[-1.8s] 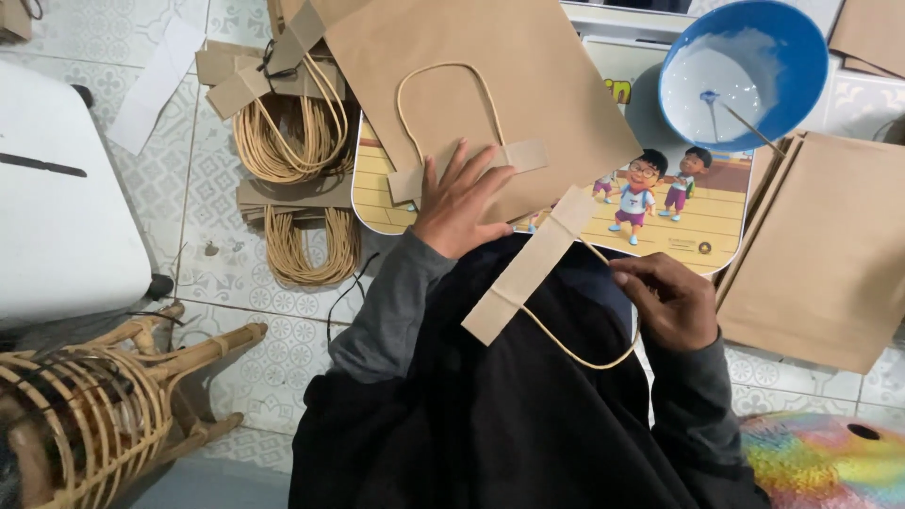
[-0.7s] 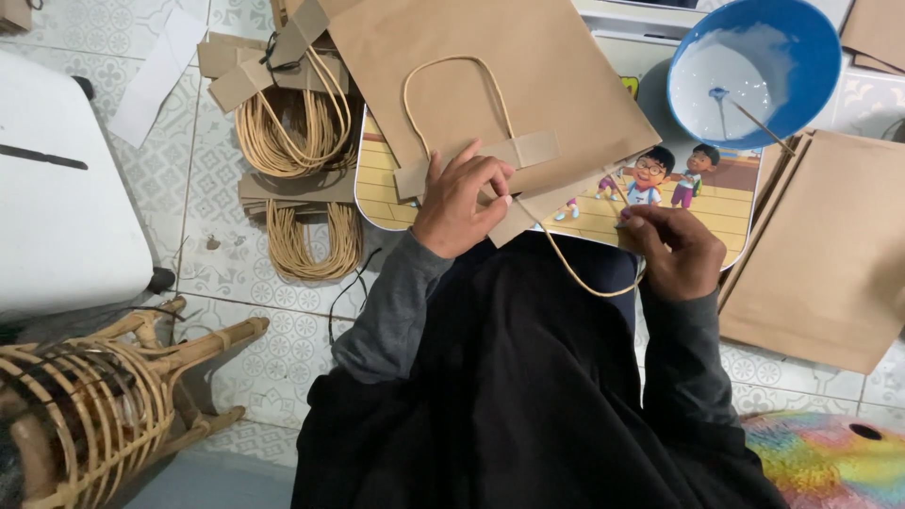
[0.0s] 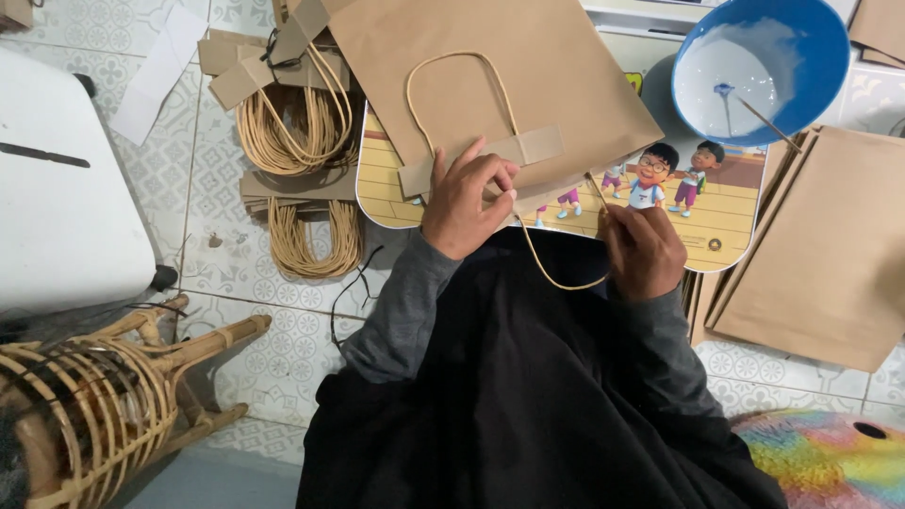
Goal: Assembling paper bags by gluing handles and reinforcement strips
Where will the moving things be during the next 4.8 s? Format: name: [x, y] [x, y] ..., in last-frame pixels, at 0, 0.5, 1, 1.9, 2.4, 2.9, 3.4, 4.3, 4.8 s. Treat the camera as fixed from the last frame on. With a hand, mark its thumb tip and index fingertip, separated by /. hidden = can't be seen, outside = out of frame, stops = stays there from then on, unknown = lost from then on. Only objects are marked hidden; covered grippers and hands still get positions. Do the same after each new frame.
brown paper bag: [492, 75] [492, 75] [492, 76] [492, 76] [492, 75] [498, 71] [490, 79] [485, 77] [480, 99]
twisted paper handle with strip: [566, 230] [566, 230] [564, 230] [565, 232] [567, 233] [573, 240] [547, 263] [547, 263] [591, 252]
left hand: [511, 195]/[501, 194] [512, 195]/[502, 195] [511, 196]/[502, 194] [512, 197]/[502, 196] [516, 200]/[507, 199] [516, 229]/[524, 202] [507, 226]/[524, 204] [488, 228]/[500, 208] [471, 246]/[499, 228]
right hand: [611, 215]/[608, 208] [607, 217]/[610, 210] [608, 216]/[611, 211] [606, 218]/[609, 212] [606, 217]/[609, 213] [608, 216]/[630, 198] [562, 193]/[565, 166] [598, 155]/[610, 120] [602, 183]/[591, 153]

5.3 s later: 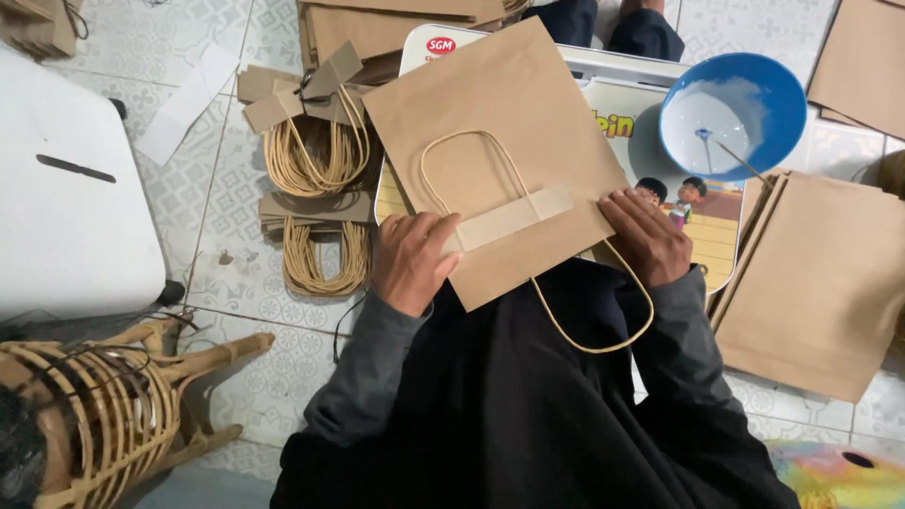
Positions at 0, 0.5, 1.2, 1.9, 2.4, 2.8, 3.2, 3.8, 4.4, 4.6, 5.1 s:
brown paper bag: [498, 161] [468, 174] [487, 157] stops
twisted paper handle with strip: [594, 300] [719, 324] [634, 254] [632, 244] stops
twisted paper handle with strip: [485, 195] [351, 160] [535, 183] [542, 183] [549, 186] stops
thin glue brush with blue tip: [735, 158] [735, 158] [735, 158] [737, 155] [727, 163] [701, 211] [588, 233] [548, 247] [565, 230] [554, 243] [606, 225]
left hand: [457, 257]/[461, 214] [322, 325]/[272, 281] [516, 240]/[502, 214] [497, 254]/[491, 224] [500, 263]/[491, 224] [501, 254]/[494, 221] [506, 251]/[494, 225] stops
right hand: [613, 226]/[602, 204] [599, 304]/[607, 260] [544, 288]/[529, 306] [753, 172]/[765, 160] [737, 166]/[744, 158] [725, 220]/[737, 202] [604, 244]/[602, 242] [565, 264]/[564, 257] [576, 248]/[567, 247] [572, 258]/[567, 250] [609, 251]/[597, 249]

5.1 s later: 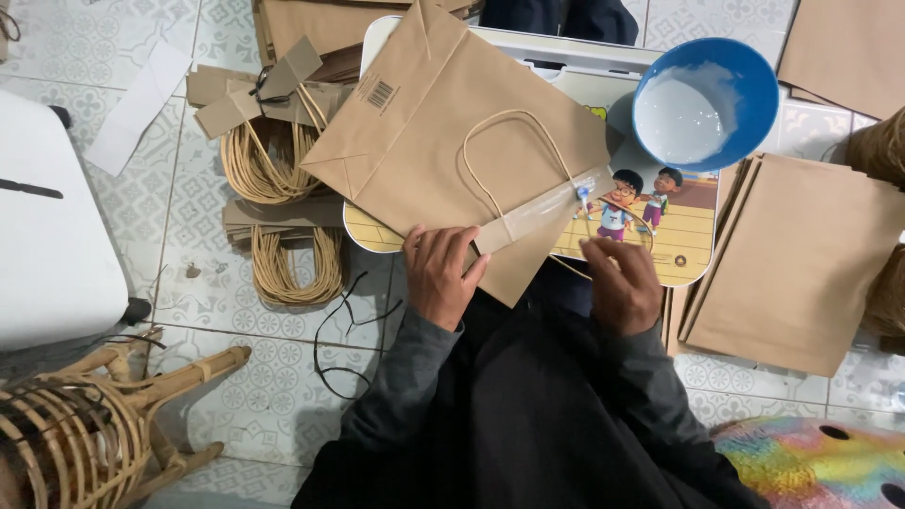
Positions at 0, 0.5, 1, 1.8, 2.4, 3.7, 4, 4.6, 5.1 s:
thin glue brush with blue tip: [588, 222] [575, 231] [542, 251] [553, 228] [637, 182] [547, 231] [505, 254] [546, 233] [534, 243]
right hand: [593, 250]/[580, 248] [600, 244]/[603, 238] [546, 283]/[536, 273] [568, 251]/[574, 248] [659, 213]/[658, 211] [565, 252]/[567, 252] [517, 276]/[521, 275] [567, 251]/[568, 249] [554, 263]/[559, 257]

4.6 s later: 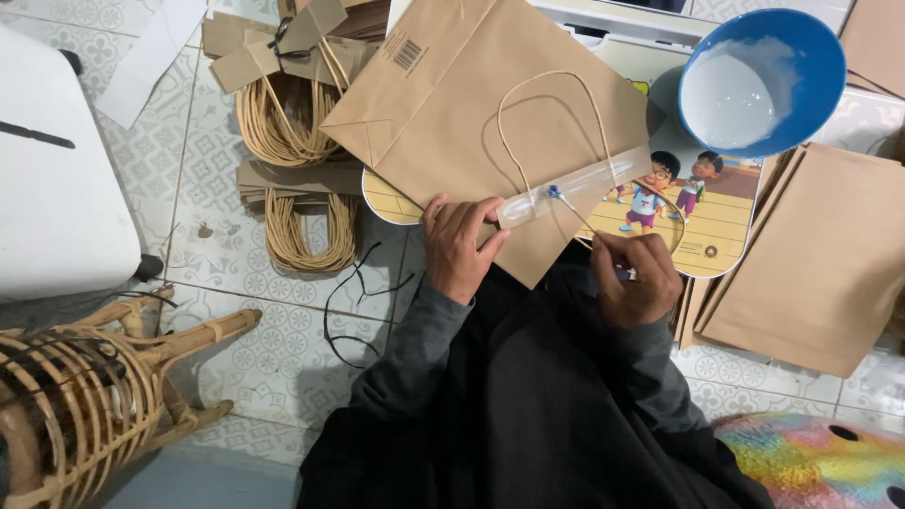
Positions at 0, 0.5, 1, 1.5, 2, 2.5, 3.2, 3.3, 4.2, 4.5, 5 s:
brown paper bag: [485, 126] [485, 126] [485, 126] [485, 126] [485, 126] [485, 126] [532, 99] [536, 96] [538, 90] stops
twisted paper handle with strip: [646, 226] [646, 226] [646, 226] [646, 226] [646, 226] [646, 226] [608, 264] [606, 264] [724, 235] stops
twisted paper handle with strip: [563, 156] [560, 154] [561, 155] [563, 156] [560, 155] [678, 243] [829, 387] [825, 387] [594, 251] [592, 247] [586, 258]
thin glue brush with blue tip: [578, 216] [564, 226] [536, 237] [615, 204] [702, 161] [768, 122] stops
left hand: [511, 230]/[501, 200] [509, 231]/[499, 200] [509, 232]/[500, 203] [510, 231]/[501, 204] [500, 232]/[496, 203] [530, 297]/[536, 246] [492, 237]/[533, 198] [516, 242]/[542, 191] [536, 198]/[543, 175] [540, 198]/[543, 176] [540, 216]/[549, 182]
right hand: [599, 237]/[601, 235] [584, 249]/[590, 243] [558, 255]/[562, 254] [641, 225]/[638, 225] [727, 191]/[726, 209] [709, 214]/[782, 176] outside [894, 317]/[881, 314] [640, 229]/[644, 221] [628, 219]/[632, 204] [619, 220]/[621, 210]

